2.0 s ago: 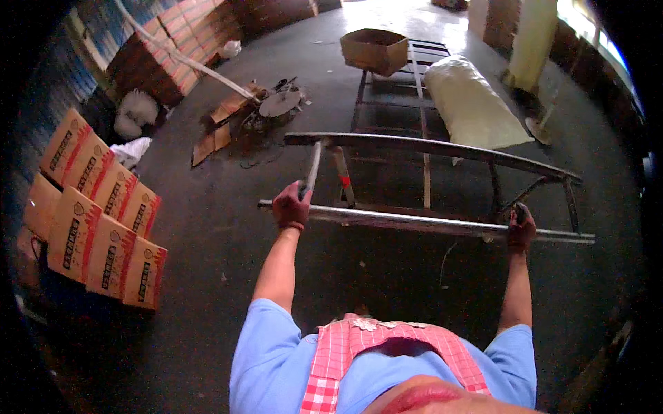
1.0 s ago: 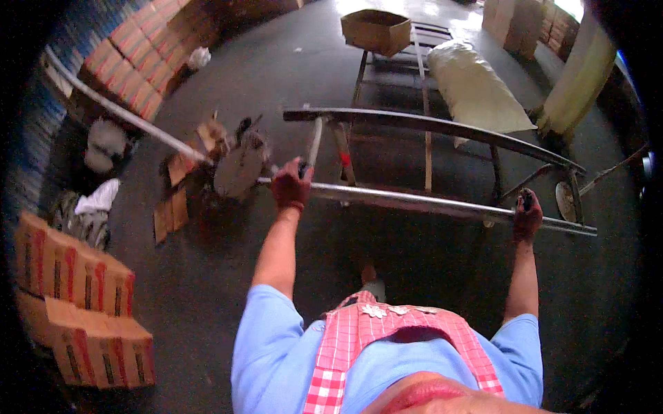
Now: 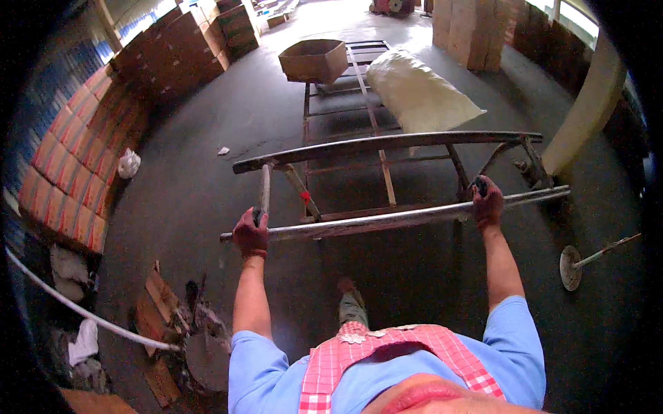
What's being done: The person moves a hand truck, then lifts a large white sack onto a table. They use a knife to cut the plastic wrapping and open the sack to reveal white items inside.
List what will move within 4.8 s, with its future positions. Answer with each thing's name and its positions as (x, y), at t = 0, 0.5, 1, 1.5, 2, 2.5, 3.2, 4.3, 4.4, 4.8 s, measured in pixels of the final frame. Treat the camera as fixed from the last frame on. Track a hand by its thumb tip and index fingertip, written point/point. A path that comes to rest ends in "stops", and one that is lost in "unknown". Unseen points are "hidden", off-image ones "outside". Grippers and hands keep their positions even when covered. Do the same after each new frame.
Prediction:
metal frame hand truck: (379, 143) (359, 114) (355, 93) (352, 83) (353, 73) (358, 69) (365, 59) (378, 59) (379, 59) (365, 60)
large white woven sack: (416, 93) (390, 75) (383, 58) (375, 51) (373, 44) (377, 43) (384, 36) (402, 39) (403, 39) (385, 38)
open cardboard box of small pale pieces: (313, 61) (306, 50) (309, 38) (309, 34) (315, 28) (324, 26) (337, 21) (359, 20) (359, 19) (341, 22)
left hand: (264, 215)/(253, 208) (267, 176)/(257, 171) (271, 149)/(262, 143) (284, 128)/(275, 122) (286, 116)/(278, 111) (296, 104)/(288, 99) (295, 89)/(289, 85) (287, 89)/(282, 86) (289, 88)/(284, 86) (303, 86)/(297, 82)
right hand: (477, 184)/(480, 177) (459, 155)/(462, 148) (443, 132)/(446, 127) (440, 115)/(444, 111) (431, 103)/(435, 99) (433, 102)/(437, 98) (420, 85)/(423, 82) (407, 80)/(409, 75) (407, 82)/(409, 77) (414, 86)/(418, 84)

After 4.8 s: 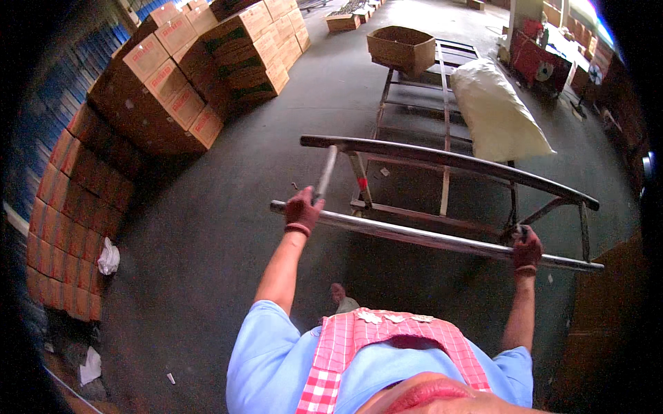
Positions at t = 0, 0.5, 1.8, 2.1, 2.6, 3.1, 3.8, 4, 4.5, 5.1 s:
metal frame hand truck: (445, 155) (389, 135) (376, 88) (505, 200) stops
large white woven sack: (495, 110) (420, 84) (394, 50) (514, 123) stops
open cardboard box of small pale pieces: (401, 50) (336, 46) (349, 29) (417, 46) stops
left hand: (321, 199)/(309, 189) (328, 227)/(336, 201) (261, 144)/(260, 146) (274, 118)/(273, 120) (282, 101)/(281, 105) (304, 58)/(303, 61) (318, 53)/(316, 55) (327, 45)/(326, 46) (361, 25)/(360, 26) (372, 22)/(371, 23)
right hand: (518, 232)/(523, 225) (431, 225)/(438, 216) (351, 121)/(356, 120) (338, 150)/(342, 155) (353, 75)/(356, 78) (353, 87)/(357, 90) (372, 46)/(376, 51) (374, 48)/(377, 53) (391, 39)/(393, 43) (400, 34)/(402, 38)

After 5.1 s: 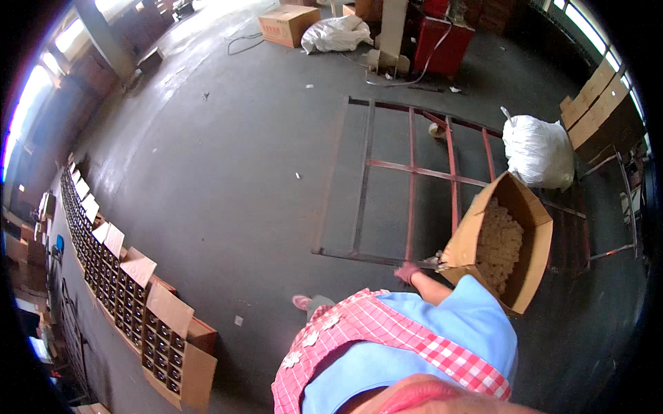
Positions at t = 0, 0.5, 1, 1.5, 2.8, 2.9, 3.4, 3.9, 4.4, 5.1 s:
left hand: (289, 349)/(287, 352) (220, 297)/(223, 300) (218, 279)/(220, 283) (188, 213)/(189, 222) (275, 73)/(275, 74) (279, 72)/(279, 72) (349, 54)/(349, 57) (410, 67)/(410, 72) (479, 94)/(476, 95) (497, 105)/(494, 106)
right hand: (390, 276)/(396, 272) (329, 247)/(335, 244) (278, 168)/(280, 170) (256, 130)/(258, 133) (323, 93)/(323, 100) (325, 94)/(325, 100) (359, 112)/(358, 115) (420, 109)/(420, 116) (453, 137)/(450, 140) (536, 148)/(535, 152)

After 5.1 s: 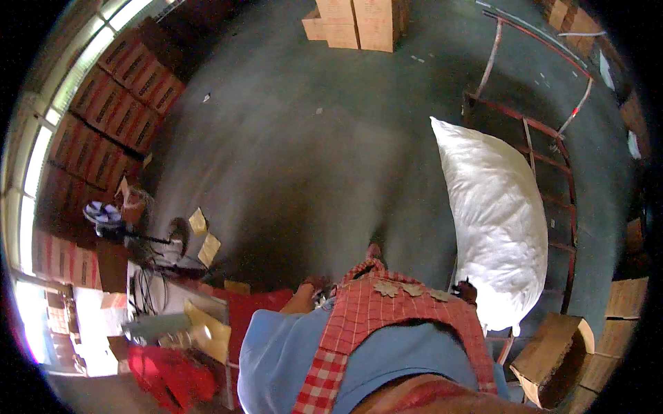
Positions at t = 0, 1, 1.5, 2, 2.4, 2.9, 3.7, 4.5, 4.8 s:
large white woven sack: (495, 219) (495, 219) (495, 219) (500, 212) (491, 211) (494, 208) (449, 203) stops
left hand: (327, 280)/(325, 279) (354, 106)/(351, 109) (463, 89)/(461, 89) (518, 153)/(516, 153) (518, 175)/(514, 172) (521, 155)/(516, 157) (467, 144)/(468, 146) (464, 143)/(461, 139) (463, 168)/(458, 164)
right hand: (459, 278)/(459, 277) (458, 150)/(456, 153) (438, 166)/(436, 169) (482, 183)/(488, 193) (489, 183)/(491, 194) (449, 196)/(453, 205) (397, 174)/(395, 175) (357, 152)/(354, 151) (353, 143)/(358, 144)

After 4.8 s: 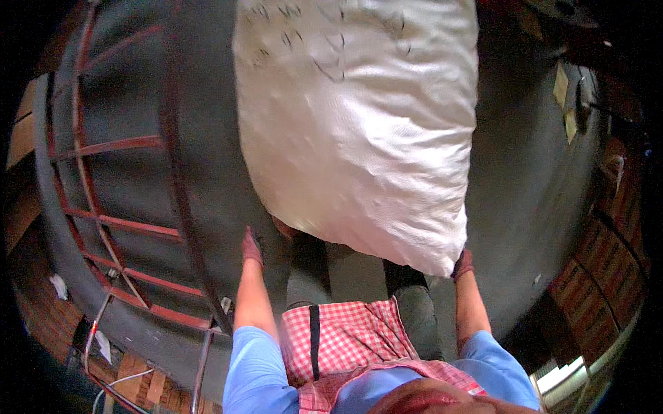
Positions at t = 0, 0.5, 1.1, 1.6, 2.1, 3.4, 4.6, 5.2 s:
large white woven sack: (357, 114) (340, 143) outside hidden outside outside outside outside
left hand: (245, 226)/(256, 230) (254, 212)/(267, 209) (56, 100)/(85, 67) unknown
right hand: (461, 241)/(449, 240) (462, 259)/(452, 254) (610, 128)/(590, 80) unknown

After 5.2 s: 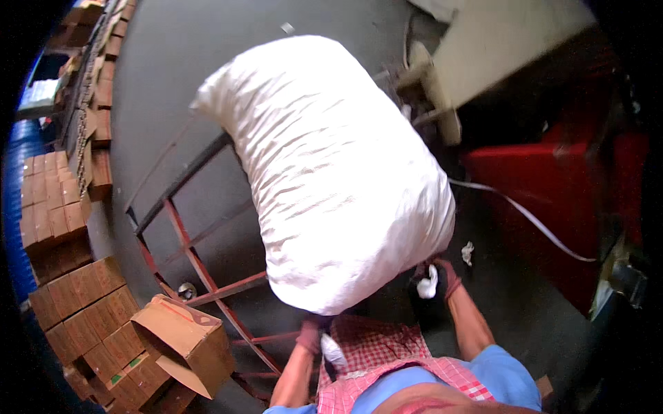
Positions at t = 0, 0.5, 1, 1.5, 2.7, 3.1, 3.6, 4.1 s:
large white woven sack: (337, 171) (292, 83) (264, 37) (271, 40) (250, 29) (256, 27) outside outside
left hand: (325, 313)/(323, 301) (196, 85)/(209, 73) (176, 12)/(177, 14) outside/(203, 4) (177, 43)/(170, 27) (153, 10)/outside outside unknown
right hand: (432, 259)/(424, 261) (440, 74)/(433, 84) outside outside outside outside outside unknown

